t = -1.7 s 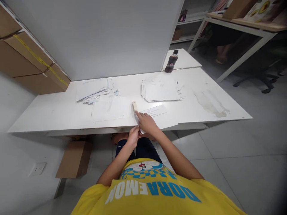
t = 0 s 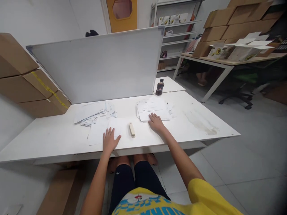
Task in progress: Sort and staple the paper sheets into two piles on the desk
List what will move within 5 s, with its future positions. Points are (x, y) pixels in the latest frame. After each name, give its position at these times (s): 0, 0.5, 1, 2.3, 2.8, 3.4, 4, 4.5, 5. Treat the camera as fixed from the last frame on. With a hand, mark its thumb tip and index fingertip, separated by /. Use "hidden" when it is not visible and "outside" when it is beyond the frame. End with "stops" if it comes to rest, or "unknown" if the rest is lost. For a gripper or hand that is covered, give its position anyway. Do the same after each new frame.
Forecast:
white sheets with round stamp: (104, 132) (104, 133) (110, 139) (120, 151) (119, 154) (120, 156) (124, 156) (132, 167) (137, 132)
left hand: (119, 135)/(114, 129) (120, 136)/(115, 129) (119, 145)/(118, 141) (106, 147)/(102, 138) (90, 140)/(87, 135) (108, 165)/(106, 163) (108, 165)/(110, 163) (116, 177)/(113, 183) (123, 136)/(122, 134)
right hand: (150, 121)/(149, 115) (147, 114)/(148, 108) (145, 144)/(144, 150) (132, 153)/(132, 153) (133, 155)/(133, 156) (133, 158)/(133, 156) (143, 159)/(143, 157) (144, 161)/(138, 153) (157, 135)/(155, 135)

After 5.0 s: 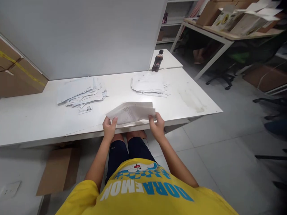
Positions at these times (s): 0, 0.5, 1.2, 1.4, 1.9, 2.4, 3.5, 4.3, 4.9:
white sheets with round stamp: (132, 113) (132, 114) (134, 130) (137, 133) (144, 125) (144, 122) (147, 86) (149, 85) (149, 85)
white sheets with ID photo: (85, 119) (85, 119) (85, 119) (85, 119) (85, 119) (85, 119) (85, 119) (83, 122) (98, 139)
left hand: (116, 117)/(114, 115) (115, 117)/(113, 116) (107, 118)/(107, 116) (110, 117)/(112, 116) (136, 110)/(136, 107) (134, 107)/(136, 105) (130, 111)/(131, 106) (99, 129)/(94, 121) (101, 147)/(109, 139)
right hand: (151, 115)/(150, 115) (149, 115)/(149, 115) (150, 128)/(150, 128) (153, 133)/(152, 132) (158, 124)/(157, 124) (158, 124)/(158, 123) (158, 88)/(159, 84) (148, 101)/(148, 100) (128, 142)/(125, 142)

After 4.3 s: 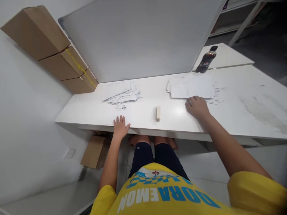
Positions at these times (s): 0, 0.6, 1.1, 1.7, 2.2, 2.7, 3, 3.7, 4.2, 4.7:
white sheets with ID photo: (120, 114) (131, 130) (150, 127) (174, 111) (175, 114) (167, 116) (165, 130) (175, 129) (177, 128) (195, 94)
left hand: (131, 123)/(127, 116) (131, 139)/(139, 133) (137, 141)/(135, 129) (154, 130)/(152, 130) (153, 117)/(151, 115) (147, 123)/(145, 119) (146, 134)/(143, 129) (164, 111)/(163, 105) (162, 105)/(163, 101) (152, 107)/(152, 104)
right hand: (187, 104)/(187, 102) (158, 141)/(154, 141) (168, 133)/(166, 134) (199, 121)/(196, 121) (190, 120)/(189, 119) (186, 125)/(183, 122) (181, 139)/(179, 137) (192, 138)/(190, 136) (193, 137)/(191, 135) (213, 104)/(213, 104)

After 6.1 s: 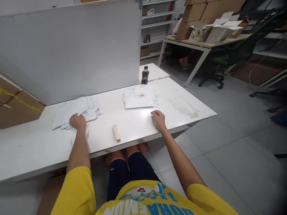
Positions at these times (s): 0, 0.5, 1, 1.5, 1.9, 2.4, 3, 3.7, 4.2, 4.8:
blank white sheets: (70, 113) (93, 121) (136, 129) (147, 122) (147, 125) (146, 120) (138, 141) (137, 153) (139, 144) (137, 143)
left hand: (81, 115)/(78, 114) (97, 127)/(98, 126) (135, 147)/(138, 140) (127, 124)/(128, 121) (127, 125)/(127, 129) (130, 129)/(131, 130) (122, 142)/(124, 140) (119, 150)/(121, 149) (125, 146)/(121, 136) (124, 146)/(122, 136)
right hand: (154, 113)/(152, 114) (150, 115)/(148, 117) (148, 134)/(147, 131) (164, 126)/(161, 123) (162, 123)/(161, 121) (158, 119)/(157, 116) (155, 135)/(152, 131) (152, 146)/(150, 140) (151, 141)/(150, 135) (152, 141)/(150, 134)

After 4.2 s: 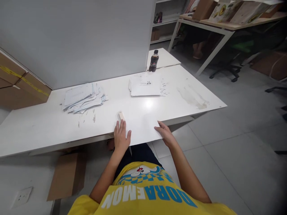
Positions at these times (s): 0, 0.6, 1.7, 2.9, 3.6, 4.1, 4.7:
blank white sheets: (143, 128) (140, 128) (143, 81) (145, 81) stops
left hand: (129, 131)/(125, 121) (128, 130)/(126, 121) (123, 122)/(118, 114) (95, 98)/(88, 93) (88, 99)/(86, 98) (80, 102)/(77, 97) (89, 94)/(81, 95)
right hand: (154, 127)/(153, 122) (155, 127)/(153, 121) (150, 83)/(154, 78) (156, 99)/(152, 96) stops

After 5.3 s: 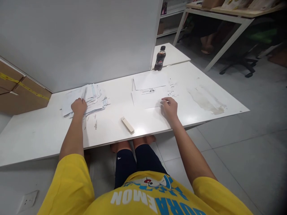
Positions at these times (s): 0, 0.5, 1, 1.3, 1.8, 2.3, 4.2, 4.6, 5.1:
faintly printed white sheets: (76, 100) (78, 102) (85, 117) (108, 139) (107, 145) (111, 147) (154, 138) (182, 122) (167, 124)
left hand: (84, 99)/(81, 101) (80, 108)/(84, 111) (93, 127)/(94, 123) (117, 153)/(119, 148) (112, 159)/(111, 151) (98, 160)/(99, 152) (152, 181)/(133, 134) (158, 135)/(156, 125) (146, 132)/(144, 126)
right hand: (165, 101)/(161, 100) (165, 101)/(161, 101) (149, 121)/(146, 122) (123, 154)/(119, 152) (123, 150)/(122, 143) (127, 151)/(126, 146) (172, 126)/(173, 121) (189, 118)/(195, 114) (180, 121)/(181, 119)

